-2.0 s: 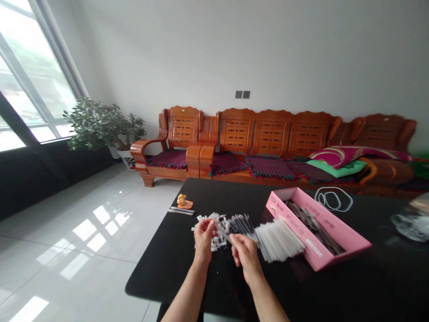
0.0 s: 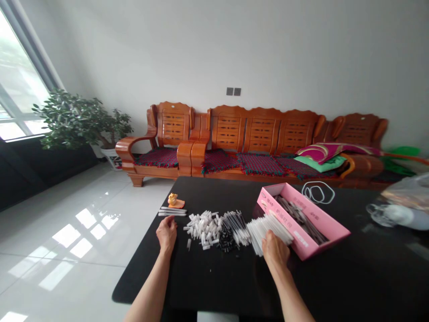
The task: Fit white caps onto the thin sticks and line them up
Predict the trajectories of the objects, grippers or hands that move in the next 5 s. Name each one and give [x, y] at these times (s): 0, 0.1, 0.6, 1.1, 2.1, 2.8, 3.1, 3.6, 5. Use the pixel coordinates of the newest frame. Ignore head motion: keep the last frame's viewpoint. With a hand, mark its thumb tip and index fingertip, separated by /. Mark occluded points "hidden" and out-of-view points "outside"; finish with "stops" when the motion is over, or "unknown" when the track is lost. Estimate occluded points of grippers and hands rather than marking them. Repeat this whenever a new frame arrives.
translucent white pen barrel: hidden hidden hidden [251, 232] [248, 230] [248, 217] [248, 218] [244, 220] [247, 227]
thin dark pen refill: hidden hidden hidden hidden [225, 213] [225, 234] [230, 233] [225, 231] hidden
left hand: [173, 220]/[175, 216] [173, 220]/[175, 217] [174, 220]/[176, 216] [222, 223]/[224, 220] [225, 215]/[226, 218] [223, 235]/[226, 239] [225, 236]/[228, 241] [218, 222]/[225, 230] [235, 240]/[236, 241]
right hand: [266, 239]/[267, 237] [266, 238]/[266, 237] [262, 235]/[262, 238] [254, 239]/[256, 238] [249, 235]/[249, 241] [244, 218]/[246, 220] [245, 218]/[246, 220] [239, 220]/[241, 224] [246, 225]/[245, 227]

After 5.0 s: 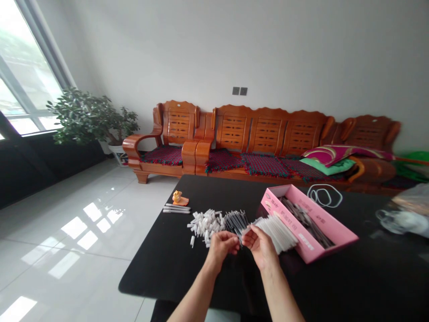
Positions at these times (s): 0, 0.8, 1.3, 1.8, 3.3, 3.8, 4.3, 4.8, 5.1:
translucent white pen barrel: [251, 227] [248, 224] [248, 224] [246, 222] [247, 223] [244, 222] stops
small black pen tip: [238, 241] [229, 230] [227, 230] [229, 231] [229, 230] [226, 229] hidden hidden hidden
left hand: [238, 239]/[239, 241] [227, 230]/[229, 226] [226, 230]/[225, 228] [229, 231]/[227, 230] [231, 228]/[229, 232] [227, 226]/[227, 234] [229, 228]/[227, 238] stops
right hand: [250, 226]/[249, 227] [247, 224]/[245, 226] [245, 224]/[246, 226] [241, 223]/[243, 225] [242, 222]/[243, 227] [241, 222]/[240, 227] stops

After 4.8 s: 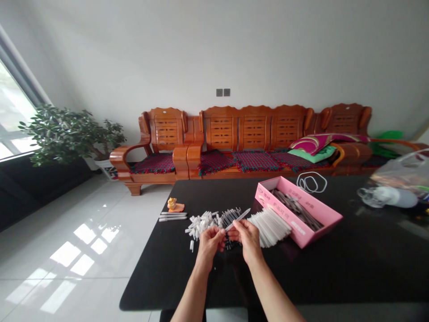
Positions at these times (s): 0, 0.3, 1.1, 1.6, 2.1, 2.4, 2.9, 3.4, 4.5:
translucent white pen barrel: [238, 219] [237, 220] [237, 221] [238, 223] [235, 228] [227, 225] [222, 230] [220, 231] [215, 230]
white pen cap: [192, 245] [192, 245] [192, 245] [192, 245] [191, 242] [198, 223] [206, 222] [206, 223] [210, 221]
left hand: [225, 228]/[224, 235] [225, 228]/[225, 237] [228, 237]/[226, 242] [227, 238]/[226, 239] [193, 242]/[192, 243] [200, 223]/[202, 221] [207, 223]/[210, 219] [205, 220]/[204, 218] [210, 220]/[210, 220]
right hand: [234, 219]/[234, 224] [233, 220]/[234, 224] [234, 222]/[235, 227] [235, 223]/[236, 228] [233, 226]/[231, 230] [231, 227]/[226, 232] [226, 231]/[224, 243] [225, 235]/[225, 247] [222, 232]/[220, 243]

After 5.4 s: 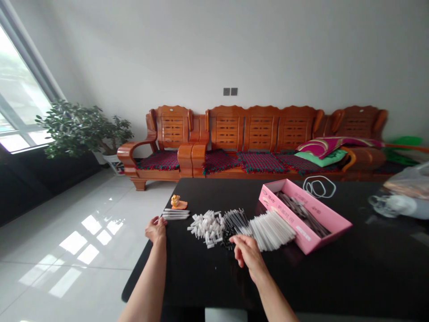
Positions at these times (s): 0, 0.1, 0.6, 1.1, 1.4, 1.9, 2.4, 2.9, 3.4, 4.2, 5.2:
translucent white pen barrel: hidden hidden hidden hidden [258, 234] [251, 234] [245, 239] [245, 237] [245, 238] [247, 237] [251, 220]
thin dark pen refill: hidden hidden hidden hidden hidden hidden hidden hidden hidden [217, 210] [232, 236]
left hand: [162, 217]/[160, 216] [164, 216]/[162, 215] [182, 223]/[180, 218] [201, 234]/[204, 228] [201, 234]/[205, 228] [203, 234]/[206, 229] [226, 231]/[229, 232] [231, 219]/[226, 219] [231, 218]/[228, 218] [222, 208]/[221, 214] [229, 238]/[231, 242]
right hand: [234, 235]/[230, 239] [235, 236]/[231, 240] [264, 240]/[263, 242] [261, 239]/[263, 241] [262, 239]/[264, 240] [249, 235]/[249, 241] [244, 240]/[246, 248] [244, 241]/[245, 249] [244, 241]/[244, 249] [246, 235]/[247, 240] [245, 222]/[245, 225]

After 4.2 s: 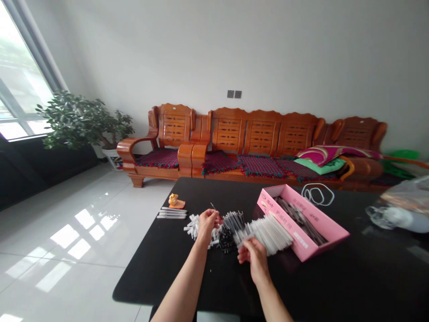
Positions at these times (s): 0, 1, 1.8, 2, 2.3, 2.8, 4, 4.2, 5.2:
translucent white pen barrel: [244, 241] [249, 224] [253, 228] [255, 228] [252, 229] [247, 229] [241, 227] [241, 227] [243, 230]
thin dark pen refill: [215, 211] [229, 239] hidden hidden hidden hidden hidden hidden hidden
small black pen tip: hidden hidden hidden hidden [222, 245] [217, 236] [224, 237] stops
left hand: [220, 210]/[219, 215] [226, 240]/[228, 245] [204, 220]/[206, 219] [212, 236]/[214, 236] [221, 248]/[223, 246] [218, 233]/[217, 235] [224, 238]/[224, 237] [224, 238]/[224, 238] [228, 238]/[226, 234]
right hand: [244, 238]/[244, 244] [243, 225]/[243, 228] [251, 228]/[250, 230] [252, 230]/[251, 233] [248, 232]/[248, 235] [243, 233]/[241, 235] [235, 230]/[234, 233] [234, 230]/[234, 233] [236, 231]/[235, 238]

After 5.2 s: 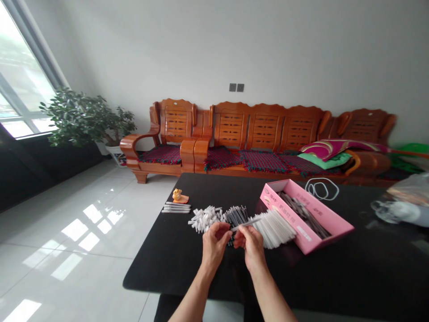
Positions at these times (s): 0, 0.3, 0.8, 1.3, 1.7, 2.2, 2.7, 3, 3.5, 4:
translucent white pen barrel: [246, 224] [246, 223] [246, 222] [245, 222] [244, 222] [241, 221] [238, 220] [237, 218] [235, 219] [232, 219]
left hand: [232, 232]/[229, 228] [230, 227]/[231, 237] [230, 227]/[230, 236] [232, 229]/[230, 232] [231, 228]/[229, 234] [230, 231]/[227, 236] [229, 229]/[225, 236] [225, 226]/[227, 235] [228, 230]/[226, 236] [207, 232]/[209, 232]
right hand: [239, 225]/[239, 231] [239, 224]/[239, 231] [239, 224]/[238, 230] [239, 223]/[238, 230] [237, 222]/[237, 229] [235, 222]/[235, 229] [233, 222]/[233, 228] [231, 220]/[231, 227] [232, 221]/[231, 226] [231, 224]/[231, 226]

